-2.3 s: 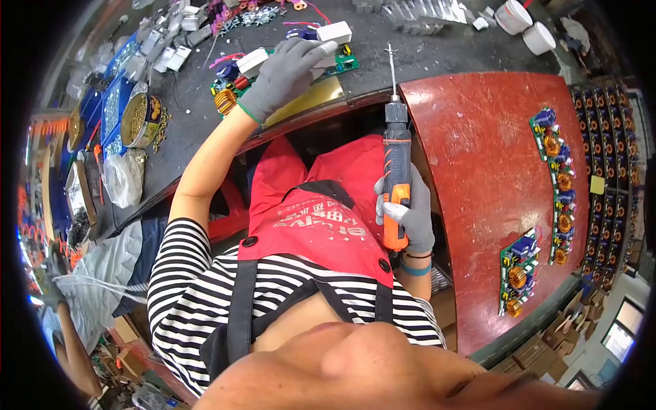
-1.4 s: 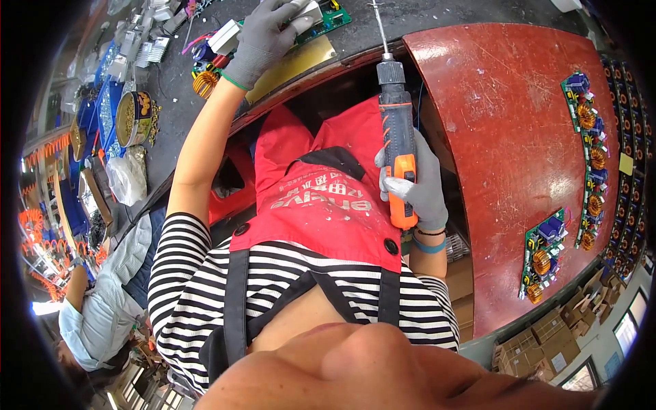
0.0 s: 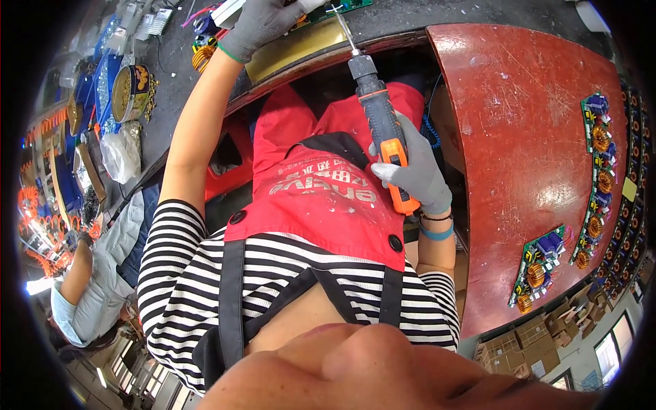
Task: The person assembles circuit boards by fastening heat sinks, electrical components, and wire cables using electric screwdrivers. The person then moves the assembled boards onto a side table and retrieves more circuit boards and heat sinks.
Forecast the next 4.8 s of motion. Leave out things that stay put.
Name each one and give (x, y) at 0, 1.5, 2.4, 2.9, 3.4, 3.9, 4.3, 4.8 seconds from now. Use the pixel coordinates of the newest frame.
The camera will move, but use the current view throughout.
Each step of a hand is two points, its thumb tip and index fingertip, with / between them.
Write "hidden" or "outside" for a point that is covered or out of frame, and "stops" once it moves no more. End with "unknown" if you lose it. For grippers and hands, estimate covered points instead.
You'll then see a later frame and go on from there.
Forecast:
grey and orange electric screwdriver: (381, 123) (374, 116) (380, 109) (374, 108) (368, 123) (345, 115) (333, 115) (304, 137)
small aluminium heat sink: (311, 3) hidden outside outside stops
left hand: outside (319, 8)/outside (321, 8)/outside (321, 4)/outside outside outside outside (190, 63)/(207, 44)
right hand: (376, 169)/(380, 116) (368, 160)/(379, 103) (404, 145)/(362, 105) (404, 135)/(351, 103) (380, 178)/(368, 132) (353, 177)/(345, 116) (345, 177)/(332, 113) (327, 198)/(305, 134)

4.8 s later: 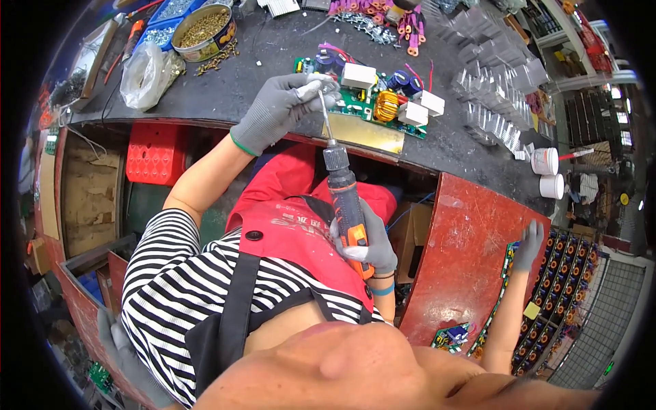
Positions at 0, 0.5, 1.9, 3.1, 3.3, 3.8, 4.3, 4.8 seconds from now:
grey and orange electric screwdriver: (346, 203) (342, 195) (356, 182) (376, 198) (378, 205) (378, 214) (374, 213) (373, 212)
small aluminium heat sink: (284, 6) (284, 6) (290, 9) (313, 51) (319, 62) (337, 93) stops
screw with metal clip: (320, 88) (312, 84) (356, 86) (389, 92) (395, 95) (402, 107) (394, 105) (391, 105)
left hand: (314, 84)/(329, 82) (304, 83)/(317, 78) (280, 19)/(276, 3) outside (318, 84)/(327, 57) (342, 100)/(356, 79) (348, 106)/(362, 82) (345, 107)/(363, 83)
right hand: (346, 253)/(341, 199) (348, 244)/(335, 194) (336, 224)/(355, 180) (355, 239)/(373, 198) (355, 243)/(375, 202) (355, 252)/(379, 209) (352, 253)/(375, 208) (351, 254)/(373, 208)

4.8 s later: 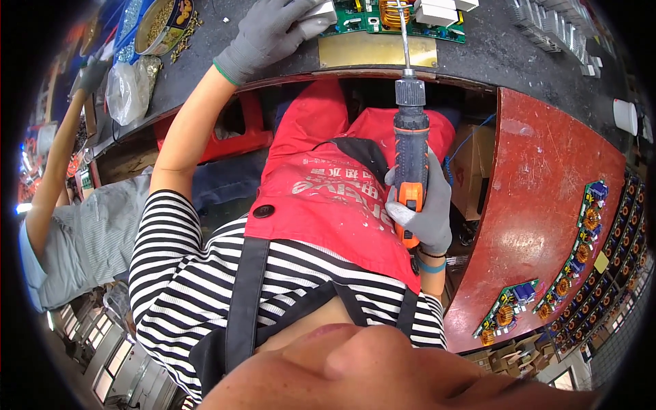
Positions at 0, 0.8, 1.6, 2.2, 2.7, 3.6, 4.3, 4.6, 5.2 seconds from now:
grey and orange electric screwdriver: (411, 149) (399, 149) (364, 138) (352, 136) (351, 137) (354, 140) (354, 140) (360, 149) (398, 152)
screw with metal clip: (399, 5) (378, 20) (330, 26) hidden hidden hidden hidden hidden hidden
left hand: (334, 24)/outside (328, 23)/outside (314, 24)/outside (322, 25)/outside (318, 26)/outside (313, 23)/outside (315, 24)/outside (316, 32)/outside outside
right hand: (387, 209)/(412, 143) (382, 200)/(401, 141) (348, 186)/(369, 128) (336, 180)/(369, 125) (331, 187)/(370, 132) (346, 185)/(353, 130) (381, 179)/(333, 139) (368, 198)/(348, 150) (381, 206)/(386, 152)

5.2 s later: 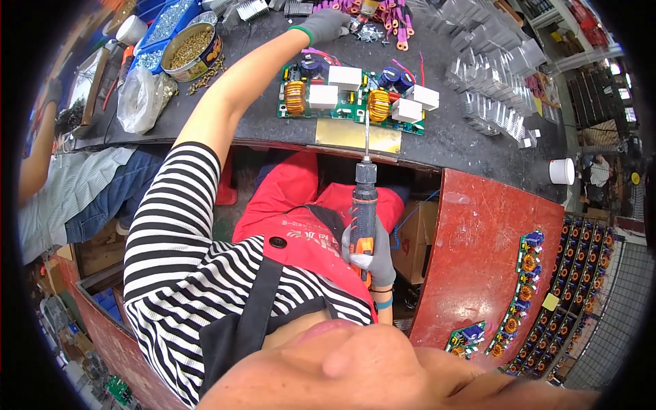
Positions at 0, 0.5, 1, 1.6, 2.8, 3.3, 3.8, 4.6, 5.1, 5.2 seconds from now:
grey and orange electric screwdriver: (364, 215) (359, 209) (371, 210) (348, 207) (360, 227) (361, 220) (371, 220) (369, 217) (416, 225) (416, 227)
small brass screw: hidden hidden hidden hidden (334, 120) (346, 123) (361, 119) (360, 124) (467, 132) (466, 135)
left hand: (346, 33)/(345, 25) (327, 27)/(324, 23) (312, 17)/(312, 6) (231, 69)/(230, 63) (326, 113)/(340, 112) (341, 114)/(349, 114) (357, 110)/(368, 114) (356, 112)/(366, 113) (484, 80)/(492, 54) (483, 79)/(488, 53)
right hand: (348, 257)/(354, 215) (349, 252)/(350, 203) (357, 253)/(361, 211) (340, 253)/(343, 209) (352, 274)/(355, 223) (347, 258)/(376, 213) (353, 259)/(384, 212) (354, 262)/(378, 212) (388, 248)/(413, 220) (388, 252)/(412, 223)

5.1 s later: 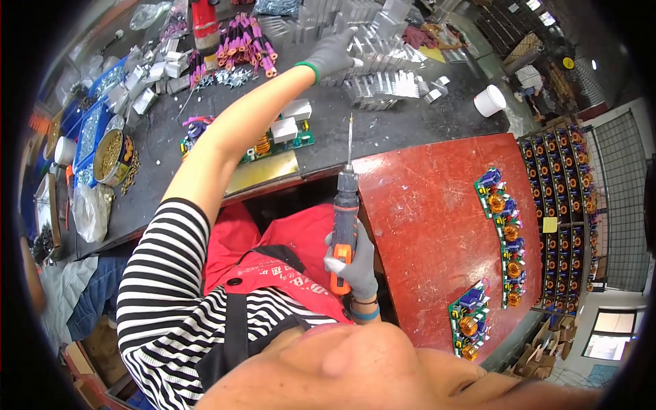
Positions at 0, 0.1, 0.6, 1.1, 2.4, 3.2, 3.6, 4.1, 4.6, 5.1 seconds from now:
grey and orange electric screwdriver: (345, 225) (346, 227) (327, 226) (321, 234) (310, 238) (288, 241) (280, 238) (278, 238) (271, 237) (278, 231)
finned aluminium heat sink: hidden hidden (228, 103) (232, 131) hidden hidden hidden hidden hidden hidden
small brass screw: (352, 116) (353, 119) (312, 113) (305, 121) hidden hidden hidden hidden hidden hidden
left hand: (357, 60)/(355, 32) (357, 60)/(353, 34) (225, 113)/(228, 92) (234, 142)/(235, 130) (242, 153)/(239, 142) (242, 158)/(241, 134) (237, 153)/(240, 131) (239, 152)/(236, 130) (241, 149)/(233, 129) (240, 146)/(230, 131)
right hand: (329, 258)/(340, 222) (330, 261)/(341, 225) (316, 263)/(320, 226) (303, 278)/(319, 233) (300, 281)/(311, 233) (288, 280)/(289, 235) (278, 274)/(281, 231) (276, 274)/(280, 231) (268, 274)/(270, 237) (276, 269)/(272, 238)

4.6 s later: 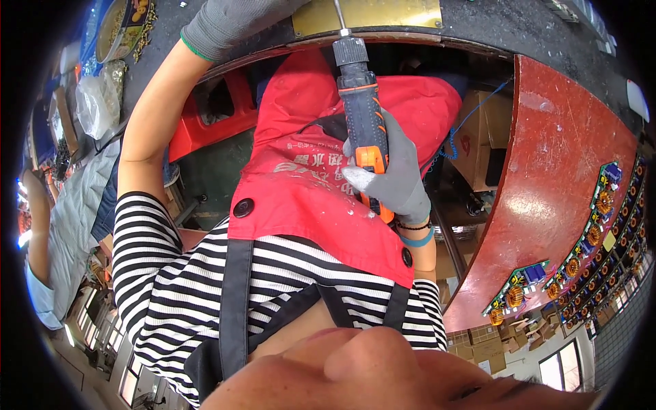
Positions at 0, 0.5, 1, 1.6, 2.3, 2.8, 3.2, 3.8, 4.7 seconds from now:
grey and orange electric screwdriver: (363, 115) (377, 110) (366, 118) (363, 114) (358, 113) (378, 107) (398, 126) (381, 109) (351, 81)
left hand: outside outside outside outside outside outside (157, 33)/(150, 31) (42, 224)/(47, 217) (162, 77)/(160, 81)
right hand: (345, 174)/(361, 113) (361, 171)/(364, 118) (352, 185)/(360, 119) (349, 164)/(379, 99) (343, 170)/(368, 102) (372, 168)/(369, 121) (390, 173)/(375, 102) (209, 84)/(176, 42) (346, 145)/(331, 76)

